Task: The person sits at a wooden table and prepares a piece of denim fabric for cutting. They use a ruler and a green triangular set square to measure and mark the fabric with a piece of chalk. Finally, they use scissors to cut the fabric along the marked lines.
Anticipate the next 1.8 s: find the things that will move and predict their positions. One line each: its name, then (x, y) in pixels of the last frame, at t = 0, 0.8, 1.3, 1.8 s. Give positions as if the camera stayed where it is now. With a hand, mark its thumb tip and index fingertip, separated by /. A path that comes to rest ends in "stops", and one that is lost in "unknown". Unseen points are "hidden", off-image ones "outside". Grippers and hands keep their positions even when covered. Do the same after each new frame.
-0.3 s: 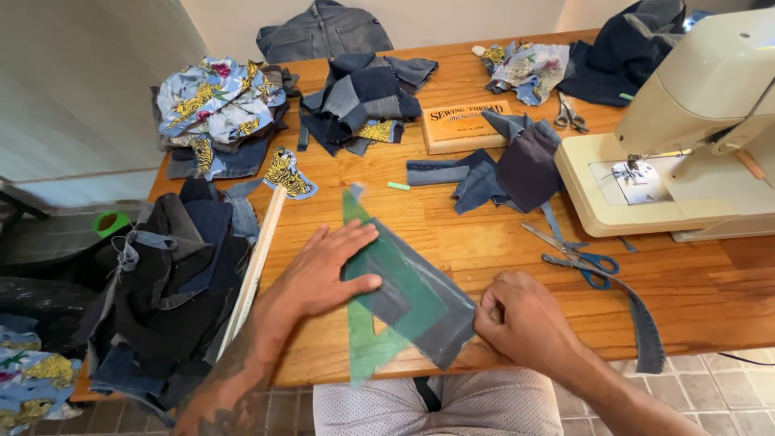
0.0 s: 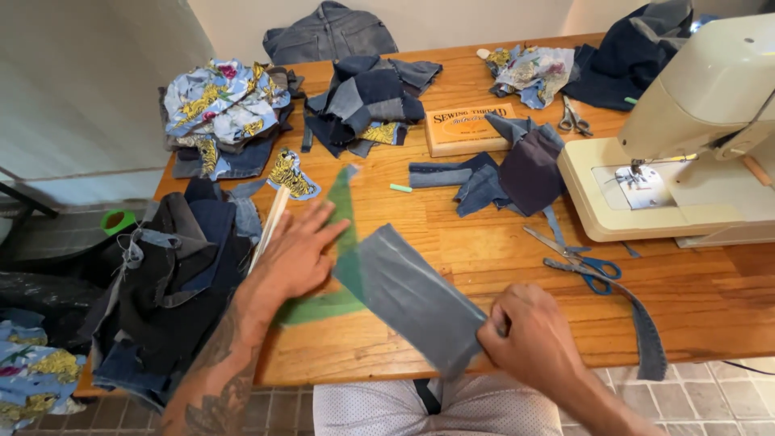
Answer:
green triangular set square: (327, 269) (319, 251) stops
gray rectangular denim piece with chalk lines: (412, 299) (433, 275) (426, 277) (423, 280)
long narrow gray denim strip: (642, 320) (618, 266) (651, 274) (690, 285)
left hand: (329, 259)/(349, 219) (462, 321)/(449, 225) (458, 362)/(444, 273) (471, 383)/(457, 340)
right hand: (491, 321)/(502, 334) (641, 282)/(633, 269) (647, 260)/(636, 246) (571, 303)/(580, 289)

